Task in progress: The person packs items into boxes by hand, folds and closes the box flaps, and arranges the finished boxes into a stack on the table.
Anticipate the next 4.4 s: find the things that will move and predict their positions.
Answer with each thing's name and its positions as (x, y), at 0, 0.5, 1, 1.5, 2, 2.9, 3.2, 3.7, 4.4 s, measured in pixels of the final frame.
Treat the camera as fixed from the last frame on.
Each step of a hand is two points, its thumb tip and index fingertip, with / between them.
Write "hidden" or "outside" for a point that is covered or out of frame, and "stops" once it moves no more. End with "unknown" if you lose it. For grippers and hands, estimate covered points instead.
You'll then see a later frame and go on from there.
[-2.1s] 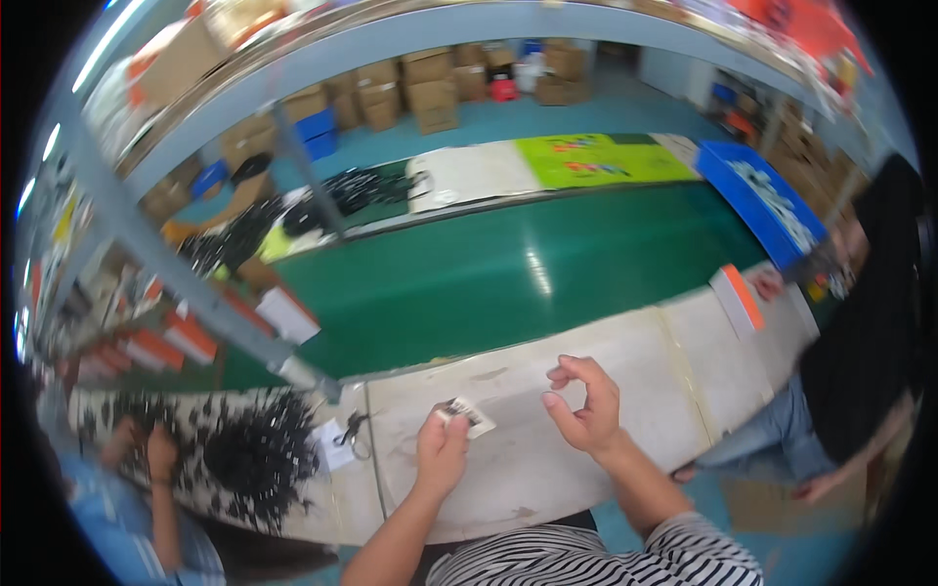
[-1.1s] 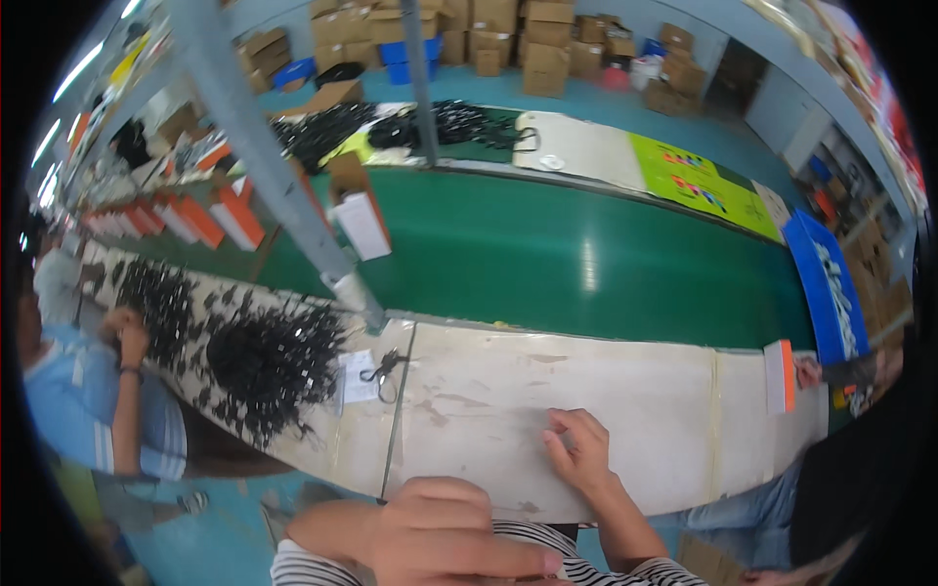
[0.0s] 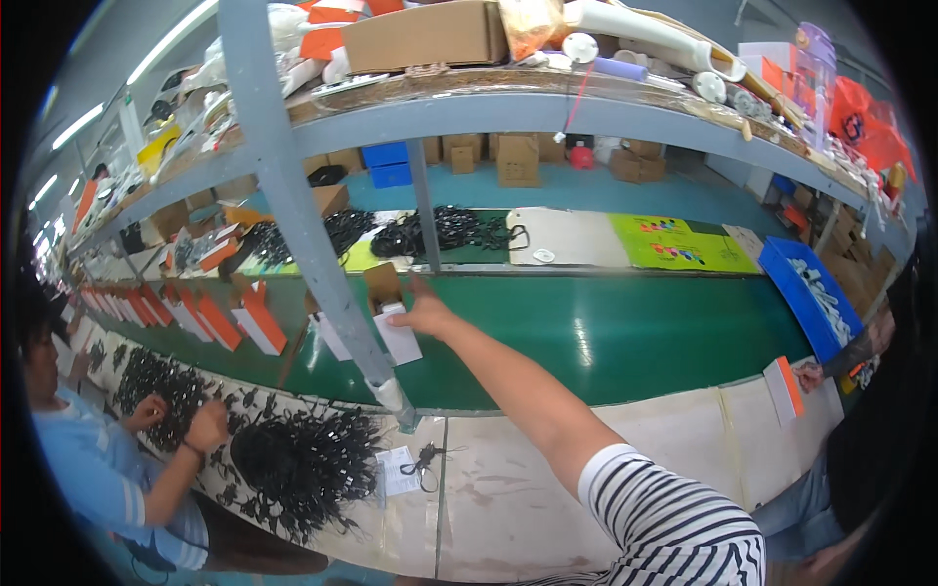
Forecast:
orange and white product box: (397, 330) (528, 353) (606, 359) (577, 365) (598, 336) (577, 338) (557, 348) (589, 320) (793, 363)
orange and white product box: (331, 334) (331, 334) (331, 334) (331, 334) (331, 334) (331, 334) (331, 334) (331, 334) (391, 316)
left hand: (308, 526)/(306, 525) (213, 441)/(218, 424) outside/(383, 584) (476, 339)/(488, 337) (515, 321)/(508, 310) (566, 345)/(534, 313) (546, 353)/(508, 323) (501, 384)/(449, 363) (414, 318)/(371, 314)
right hand: (390, 322)/(411, 275) (482, 347)/(501, 303) (540, 365)/(560, 316) (525, 373)/(545, 325) (532, 331)/(528, 305) (562, 332)/(553, 314) (541, 348)/(531, 328) (566, 325)/(569, 300) (555, 329)/(561, 306)

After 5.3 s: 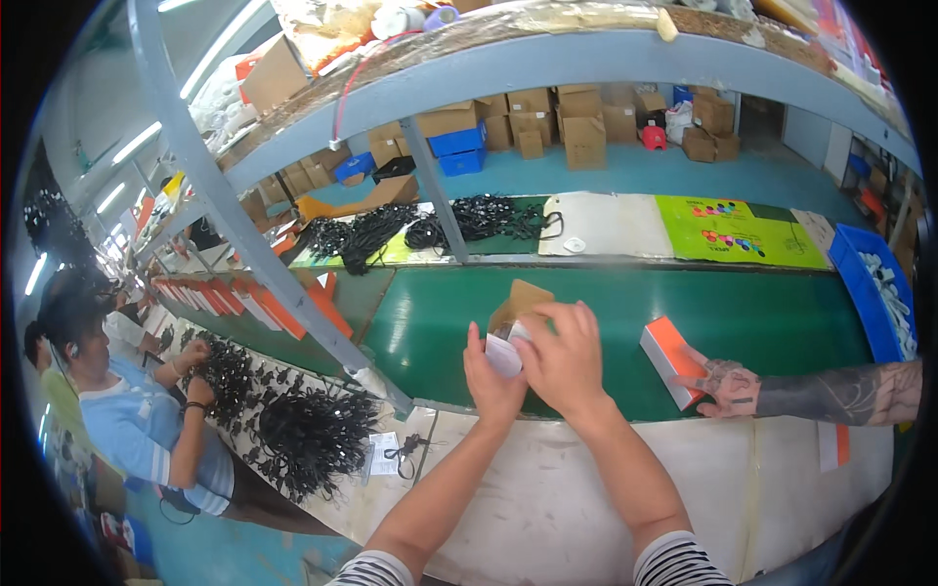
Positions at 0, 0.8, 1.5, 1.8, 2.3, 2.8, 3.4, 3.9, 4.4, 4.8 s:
orange and white product box: (509, 346) (511, 349) (525, 342) (520, 337) (612, 355) (631, 363) (823, 458) stops
left hand: (532, 357)/(471, 326) (538, 353)/(508, 329) (544, 354)/(505, 324) (545, 349)/(508, 323) (526, 417)/(505, 378) (526, 422)/(514, 396) (523, 423)/(511, 399) (516, 422)/(508, 401) (515, 423)/(507, 400) (467, 339)/(419, 315)
right hand: (528, 337)/(528, 315) (516, 359)/(518, 335) (525, 362)/(517, 332) (523, 351)/(521, 335) (599, 321)/(609, 300) (640, 347)/(637, 317) (512, 363)/(513, 350) (508, 374)/(504, 365) stops

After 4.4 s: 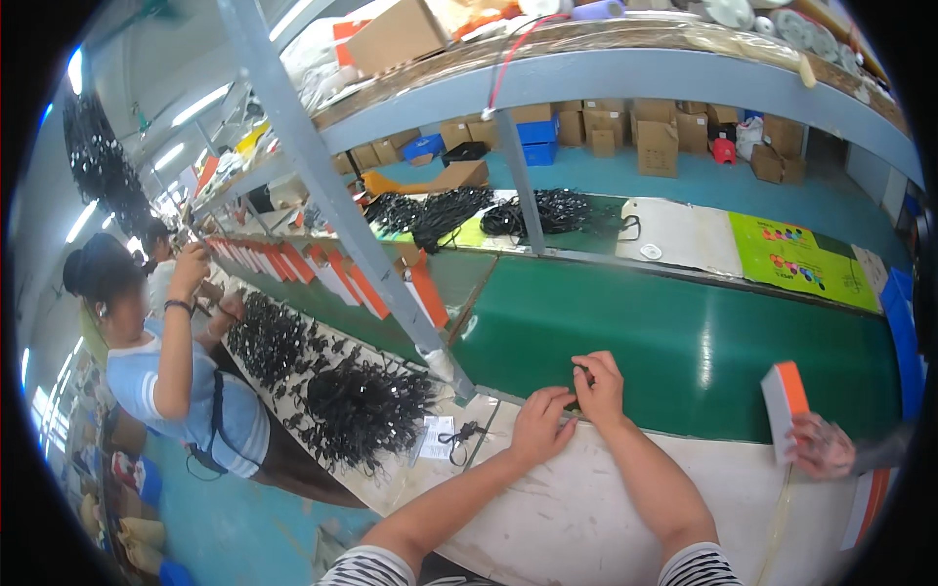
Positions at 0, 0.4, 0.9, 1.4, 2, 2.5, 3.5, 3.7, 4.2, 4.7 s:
orange and white product box: (425, 292) (425, 292) (427, 282) (545, 296) (636, 339) (662, 342) (685, 330) (681, 330) (720, 335) (692, 354)
left hand: (572, 417)/(570, 394) (540, 327)/(496, 297) (461, 260)/(425, 256) (511, 279)/(518, 272) (566, 299)/(586, 296) (601, 328)/(609, 305) (651, 354)/(605, 311) (644, 350)/(598, 310) (594, 398)/(577, 348) (567, 403)/(556, 376)
right hand: (578, 367)/(575, 358) (578, 363)/(575, 352) (575, 364)/(574, 354) (580, 351)/(599, 320) (614, 327)/(614, 301) (627, 345)/(627, 314) (634, 343)/(630, 322) (632, 349)/(626, 324) (658, 329)/(664, 301) (684, 355)/(709, 316)

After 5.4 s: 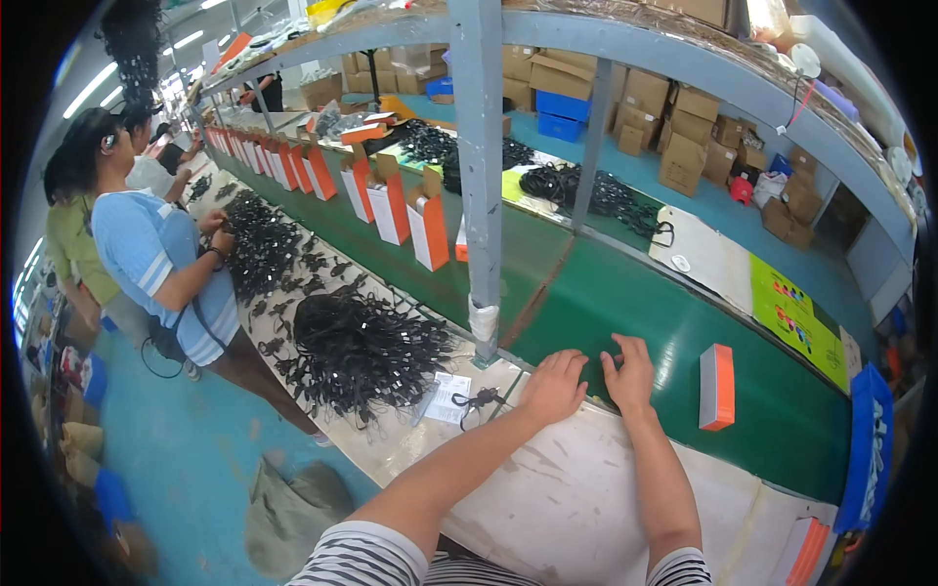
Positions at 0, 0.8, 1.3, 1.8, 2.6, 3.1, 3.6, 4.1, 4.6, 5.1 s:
orange and white product box: (462, 240) (462, 240) (462, 240) (537, 217) (664, 428) (668, 468) (653, 500) (636, 513) (632, 517) (637, 498)
left hand: (585, 383)/(583, 359) (590, 385)/(587, 369) (614, 378)/(610, 374) (590, 391)/(585, 372) (638, 389)/(645, 380) (630, 494)/(660, 426) (604, 518)/(650, 461) (592, 527)/(641, 477) (583, 532)/(638, 479) (607, 502)/(621, 465)
right hand: (608, 357)/(615, 338) (617, 361)/(618, 348) (564, 278)/(572, 258) (497, 269)/(516, 248) (625, 445)/(651, 400) (614, 490)/(659, 436) (651, 494)/(660, 458) (639, 500)/(639, 486) (636, 506)/(640, 489) (636, 503)/(644, 479)

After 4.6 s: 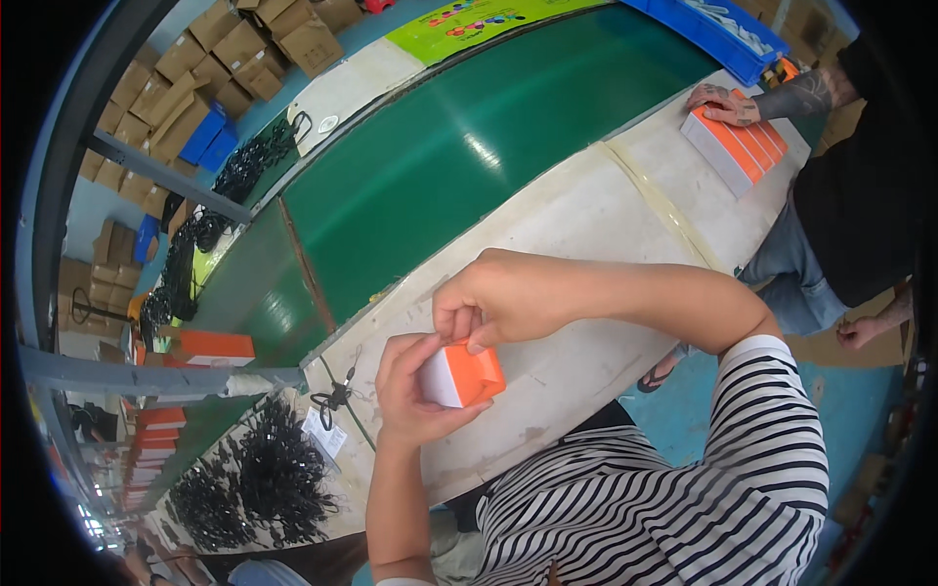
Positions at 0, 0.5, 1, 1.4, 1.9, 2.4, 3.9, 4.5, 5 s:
orange and white product box: (463, 375) (420, 375) (419, 388) (388, 398) (383, 411) (358, 410) (391, 415) (387, 426) (377, 427)
left hand: (487, 402)/(434, 334) (462, 364)/(381, 365) (464, 375)/(399, 371) (437, 389)/(374, 375) (428, 399)/(373, 379) (402, 406)/(361, 389) (460, 392)/(384, 382) (470, 404)/(384, 384) (461, 405)/(368, 396)
right hand: (474, 347)/(453, 334) (451, 359)/(423, 339) (452, 363)/(415, 350) (422, 373)/(383, 361) (422, 376)/(384, 368) (409, 410)/(379, 379) (430, 389)/(415, 365) (427, 392)/(415, 373) (416, 386)/(403, 366)

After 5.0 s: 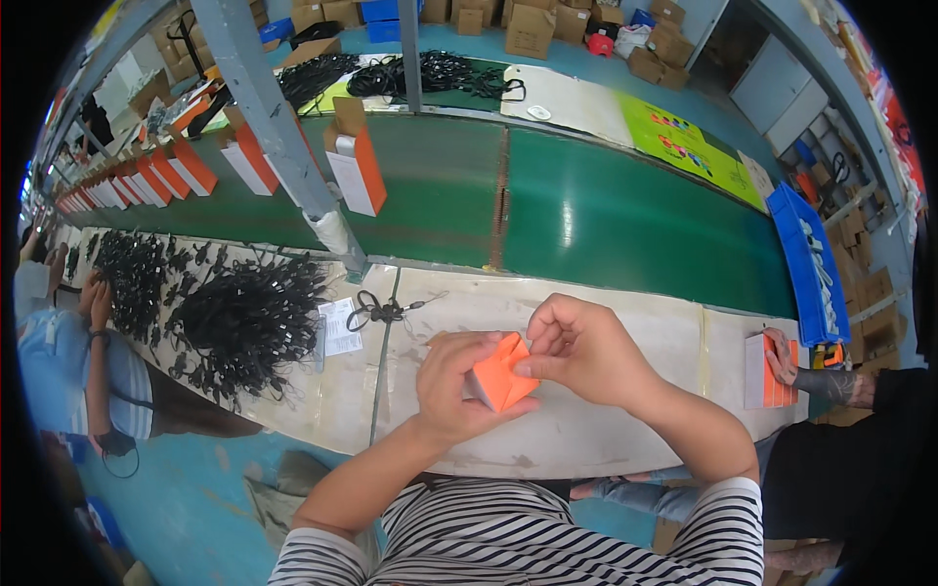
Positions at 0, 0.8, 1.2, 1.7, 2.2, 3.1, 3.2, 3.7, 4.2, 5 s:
orange and white product box: (500, 374) (510, 363) (400, 313) (435, 279) (442, 320) (464, 312) (474, 316) (512, 307) (536, 293) (507, 171)
left hand: (535, 402)/(494, 342) (538, 401)/(508, 330) (408, 313)/(353, 269) (375, 263)/(398, 243) (383, 261)/(420, 233) (418, 276)/(448, 261) (420, 280)/(450, 265) (425, 255)/(446, 234) (503, 229)/(516, 238) (575, 165)/(596, 177)
right hand: (524, 364)/(529, 342) (507, 347)/(524, 336) (520, 290)/(515, 303) (590, 254)/(576, 220) (486, 337)/(477, 282) (507, 335)/(496, 308) (517, 352)/(494, 307) (562, 335)/(544, 295) (565, 316)/(587, 247) (518, 178)/(523, 151)

